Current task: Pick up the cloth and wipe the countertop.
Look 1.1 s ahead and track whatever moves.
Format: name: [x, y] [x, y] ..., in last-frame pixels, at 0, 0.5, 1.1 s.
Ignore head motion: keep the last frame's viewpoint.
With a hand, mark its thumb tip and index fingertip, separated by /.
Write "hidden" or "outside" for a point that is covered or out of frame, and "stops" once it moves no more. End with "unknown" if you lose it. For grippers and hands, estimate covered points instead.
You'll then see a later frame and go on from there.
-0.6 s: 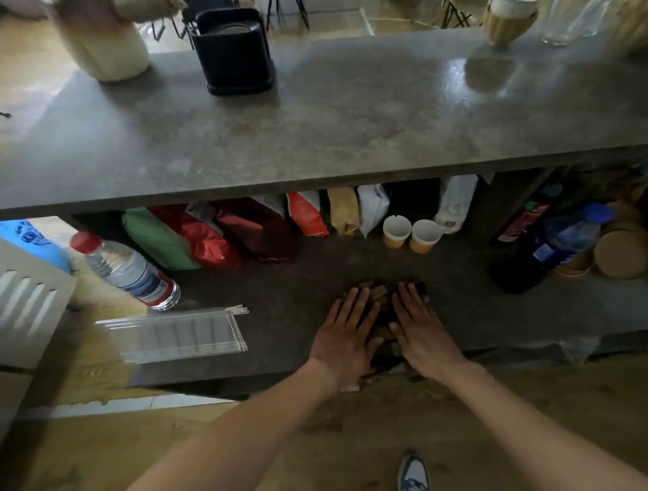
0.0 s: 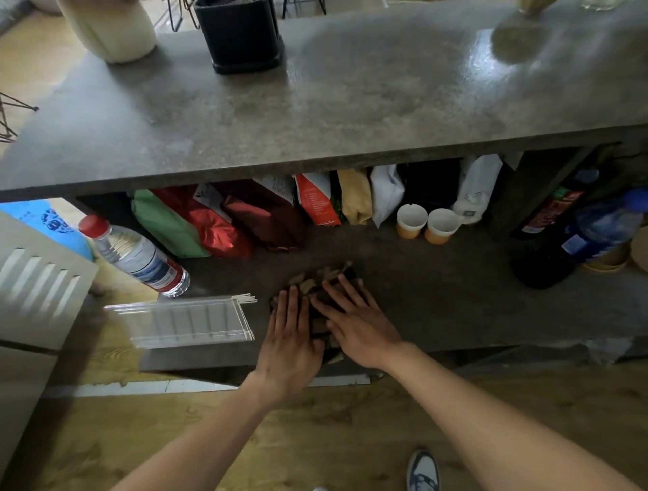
dark checkered cloth: [320, 309] [331, 344] [332, 336]
left hand: [314, 337]/[300, 304] [326, 325]/[310, 294] [310, 305]/[308, 292]
right hand: [328, 318]/[313, 294] [340, 331]/[339, 309] [348, 303]/[358, 287]

